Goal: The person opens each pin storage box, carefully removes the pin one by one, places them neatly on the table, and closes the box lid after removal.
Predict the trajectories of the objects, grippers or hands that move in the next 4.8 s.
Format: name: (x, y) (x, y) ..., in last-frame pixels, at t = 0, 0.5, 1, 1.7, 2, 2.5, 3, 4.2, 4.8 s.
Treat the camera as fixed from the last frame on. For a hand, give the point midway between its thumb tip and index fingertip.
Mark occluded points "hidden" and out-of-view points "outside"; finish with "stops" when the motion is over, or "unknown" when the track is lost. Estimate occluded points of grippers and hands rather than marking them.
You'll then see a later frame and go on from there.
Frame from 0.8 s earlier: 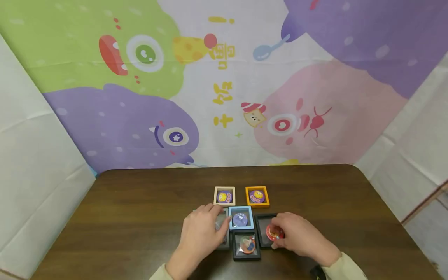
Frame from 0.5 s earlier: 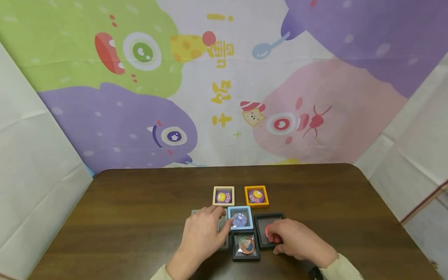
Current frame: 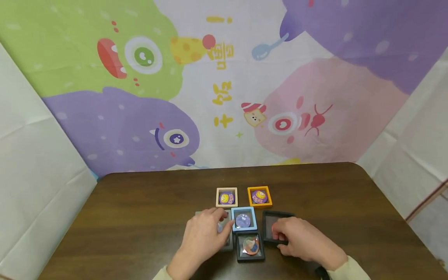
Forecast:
large black display box: (279, 228) (263, 233) (251, 232) (251, 224) (251, 224) (250, 224) (251, 225) (254, 223) (251, 220)
round red pin: (280, 230) (265, 233) (254, 233) (251, 224) (251, 225) (250, 226) (251, 227) (254, 223) (252, 218)
left hand: (227, 216) (246, 227) (250, 232) (243, 224) (244, 225) (243, 227) (246, 228) (247, 223) (243, 219)
right hand: (273, 239) (259, 246) (250, 246) (251, 218) (252, 219) (254, 218) (254, 219) (255, 216) (258, 214)

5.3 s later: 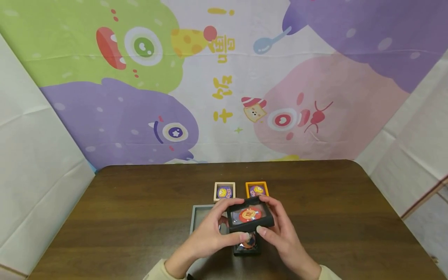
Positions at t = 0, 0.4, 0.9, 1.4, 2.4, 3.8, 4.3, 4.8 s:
right hand: (256, 207) (258, 205) (262, 200) (263, 198) (256, 207) stops

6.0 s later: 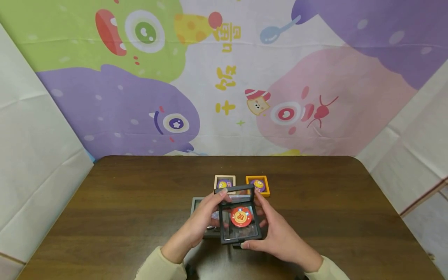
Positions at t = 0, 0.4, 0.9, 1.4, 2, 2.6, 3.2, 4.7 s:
large black display box: (239, 218) (238, 216) (236, 215) (242, 223) (242, 222) (239, 221) (226, 207) (241, 212)
round red pin: (241, 216) (241, 217) (238, 215) (246, 224) (245, 232) (245, 232) (240, 269) (241, 267)
left hand: (226, 193) (223, 191) (223, 191) (231, 198) (231, 197) (227, 195) (214, 182) (229, 197)
right hand: (246, 211) (244, 213) (245, 212) (240, 224) (242, 226) (243, 224) (238, 253) (256, 197)

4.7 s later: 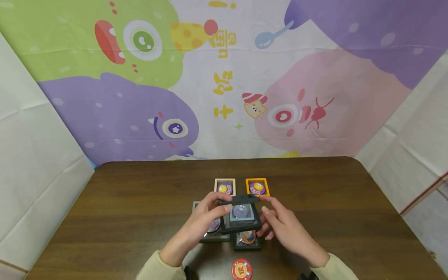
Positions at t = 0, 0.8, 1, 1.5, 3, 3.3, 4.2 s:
large black display box: (240, 214) (250, 212) (250, 210) (250, 211) (276, 220) (280, 222) (278, 224)
left hand: (228, 200) (236, 205) (234, 199) (234, 200) (237, 215) (236, 216) (239, 229)
right hand: (256, 199) (258, 198) (259, 196) (257, 196) (278, 203) (280, 206) (277, 210)

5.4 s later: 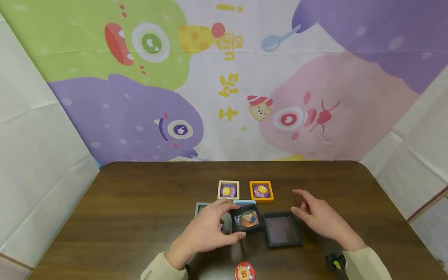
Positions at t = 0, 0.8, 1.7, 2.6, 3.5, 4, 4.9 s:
small black display box: (246, 220) (250, 218) (247, 224) (243, 222) (244, 224) (237, 218) (238, 219)
round green and orange pin: (248, 219) (251, 216) (247, 223) (244, 224) (254, 228) (268, 257) (272, 274)
left hand: (240, 216) (241, 213) (239, 213) (230, 204) (231, 205) (224, 199) (226, 200)
right hand: (284, 197) (254, 208) (250, 213) (253, 214) (256, 224) (262, 247) (266, 258)

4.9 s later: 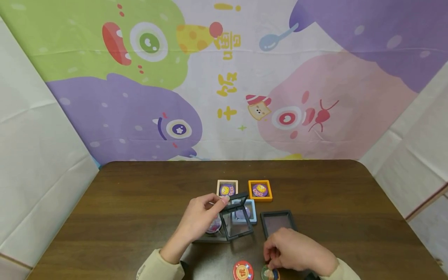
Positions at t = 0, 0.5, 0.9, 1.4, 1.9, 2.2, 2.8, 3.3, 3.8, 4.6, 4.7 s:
small black display box: (236, 219) (238, 221) (243, 228) (246, 227) (248, 226) (249, 226) (251, 227) (251, 228) (249, 230) (248, 232) (248, 235)
left hand: (224, 199) (226, 201) (229, 204) (231, 205) (232, 208) (233, 212) (238, 222) (239, 226) (240, 228) (241, 232) (241, 232)
right hand: (264, 257) (261, 220) (255, 218) (254, 221) (253, 217) (253, 217) (253, 224) (254, 228) (253, 231) (253, 238) (253, 240)

